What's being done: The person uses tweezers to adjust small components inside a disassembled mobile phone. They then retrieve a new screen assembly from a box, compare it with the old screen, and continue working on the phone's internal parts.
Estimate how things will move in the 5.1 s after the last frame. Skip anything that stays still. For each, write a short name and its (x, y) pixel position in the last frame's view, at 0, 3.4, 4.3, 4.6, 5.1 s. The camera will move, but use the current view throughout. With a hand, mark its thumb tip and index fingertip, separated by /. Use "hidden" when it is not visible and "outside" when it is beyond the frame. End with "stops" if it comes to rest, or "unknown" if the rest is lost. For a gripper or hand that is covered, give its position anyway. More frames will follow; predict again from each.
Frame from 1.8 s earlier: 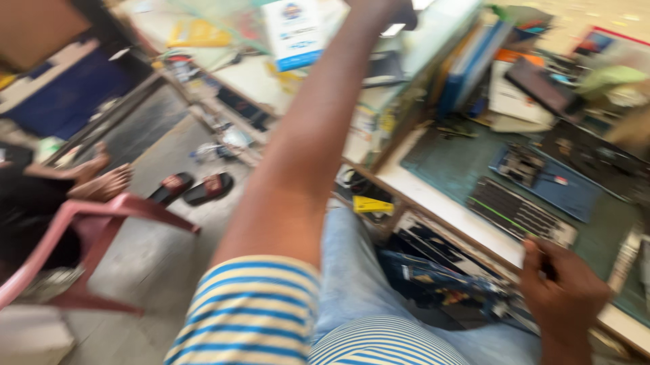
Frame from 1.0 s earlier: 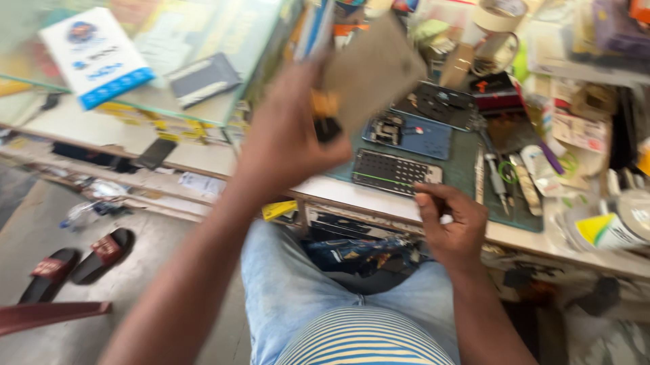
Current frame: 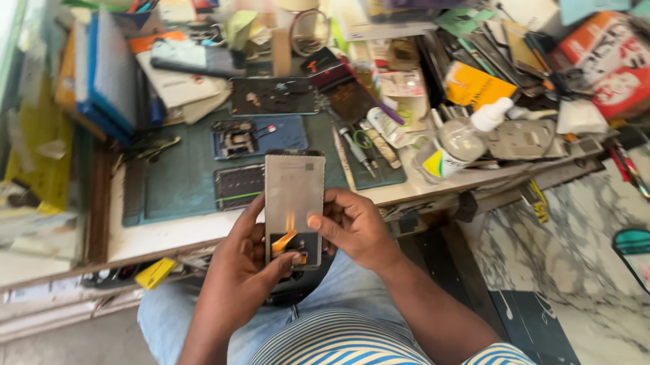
white and blue HD+ screen box: outside outside (264, 267) (283, 271) (265, 297)
left hand: (294, 258)/(267, 193) outside (184, 343)/(182, 316) (279, 337)/(215, 273) (268, 328)/(227, 284)

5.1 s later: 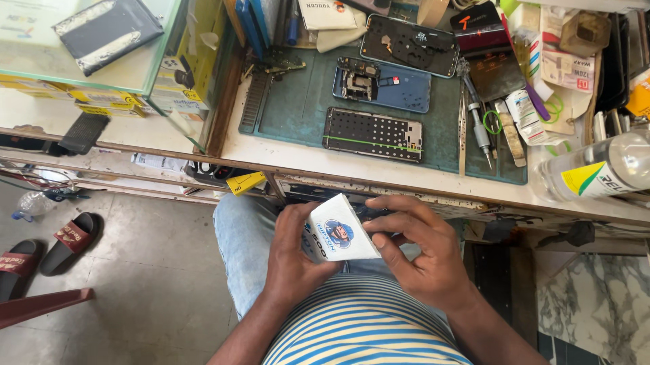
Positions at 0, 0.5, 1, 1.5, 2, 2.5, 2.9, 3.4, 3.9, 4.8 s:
white and blue HD+ screen box: (337, 231) (342, 238) (344, 240) (331, 230) (312, 224) (307, 239) (317, 300) (329, 301) (323, 295) (342, 315)
new phone screen with printed logo and green sticker: hidden hidden hidden (392, 216) (401, 212) (423, 202) (412, 206) (415, 215) (415, 230) (418, 238)
left hand: (338, 258)/(318, 206) (336, 266)/(324, 205) (337, 261)/(329, 208) (326, 255)/(309, 198) (307, 255)/(291, 194) (318, 283)/(291, 211) (328, 229)/(338, 225) (357, 227)/(370, 230) (361, 232)/(376, 220) (369, 250)/(372, 228)
right hand: (377, 239)/(370, 224) (384, 238)/(380, 226) (378, 247)/(372, 236) (422, 219)/(420, 210) (442, 211)/(442, 192) (471, 201)/(473, 186) (457, 206)/(460, 186) (453, 215)/(454, 182) (396, 277)/(405, 186) (395, 280)/(420, 192)

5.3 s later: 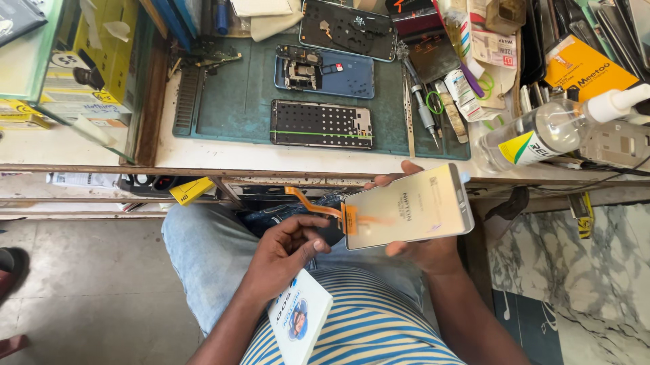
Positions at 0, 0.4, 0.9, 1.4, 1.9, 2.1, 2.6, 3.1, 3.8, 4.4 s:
white and blue HD+ screen box: (299, 316) (281, 315) (291, 276) (293, 229) (308, 234) (311, 235) (317, 234) (330, 234) (314, 225) (316, 222)
new phone screen with printed logo and green sticker: (406, 208) (421, 200) (424, 198) (415, 204) (363, 213) (354, 207) (340, 207) (341, 214) (321, 205) (322, 202)
left hand: (322, 244)/(327, 224) (311, 255)/(323, 245) (278, 266)/(284, 255) (278, 222)/(282, 217) (297, 222)/(299, 210) (303, 225)/(306, 210) (308, 225)/(313, 208) (320, 224)/(327, 204) (301, 214)/(308, 195) (301, 211)/(307, 191)
right hand: (395, 251)/(405, 164) (428, 234)/(413, 156) (445, 229)/(412, 154) (454, 224)/(398, 157) (377, 217)/(358, 183) (366, 218)/(355, 197) (350, 219)/(352, 168) (356, 223)/(358, 158) outside (614, 51)/(621, 46)

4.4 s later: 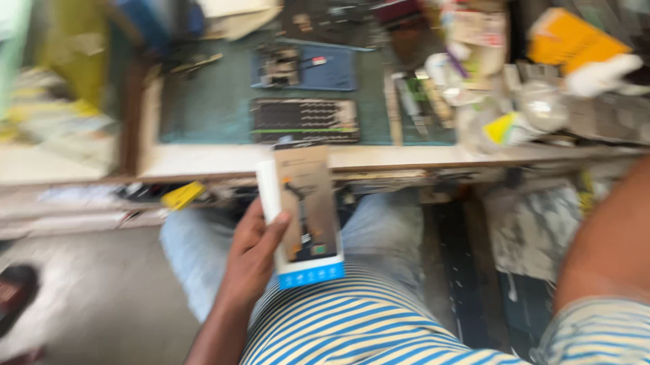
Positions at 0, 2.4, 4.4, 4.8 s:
white and blue HD+ screen box: (302, 223) (303, 228) (315, 220) (306, 226)
left hand: (285, 214)/(291, 192) (289, 214)/(296, 199) (300, 212)/(306, 193) (292, 214)/(300, 198)
right hand: (601, 25)/(609, 20) outside/(648, 26) unknown

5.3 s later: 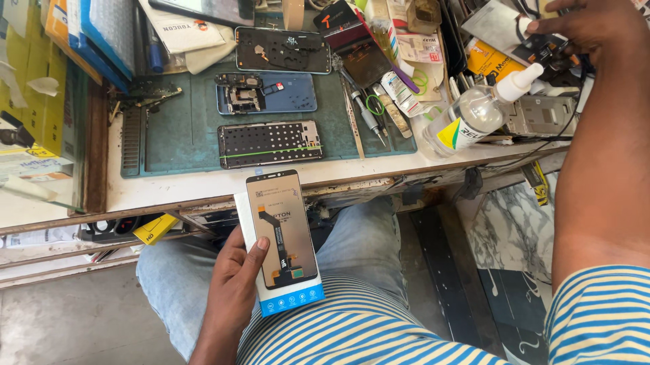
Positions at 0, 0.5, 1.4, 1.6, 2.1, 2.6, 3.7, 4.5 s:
old phone screen with plain silver back: (506, 32) outside (300, 242) (301, 241) (318, 216) (325, 205) (335, 199) (334, 201)
white and blue HD+ screen box: (279, 249) (270, 248) (220, 276) (222, 278) (239, 262) (243, 255) (257, 255) (260, 255)
new phone screen with printed logo and green sticker: (282, 228) (273, 228) (219, 255) (221, 257) (240, 240) (245, 233) (260, 235) (264, 235)
left hand: (264, 240)/(270, 219) (254, 240)/(260, 221) (202, 275)/(208, 258) (204, 276)/(209, 259) (222, 260)/(226, 238) (226, 252)/(228, 227) (242, 249)/(247, 231) (245, 249)/(250, 229)
right hand: (534, 32)/(553, 15) (544, 28)/(554, 10) (309, 256)/(296, 203) (298, 250)/(293, 201) (316, 224)/(336, 166) (347, 214)/(333, 204) (334, 222)/(332, 188) (335, 221)/(334, 189)

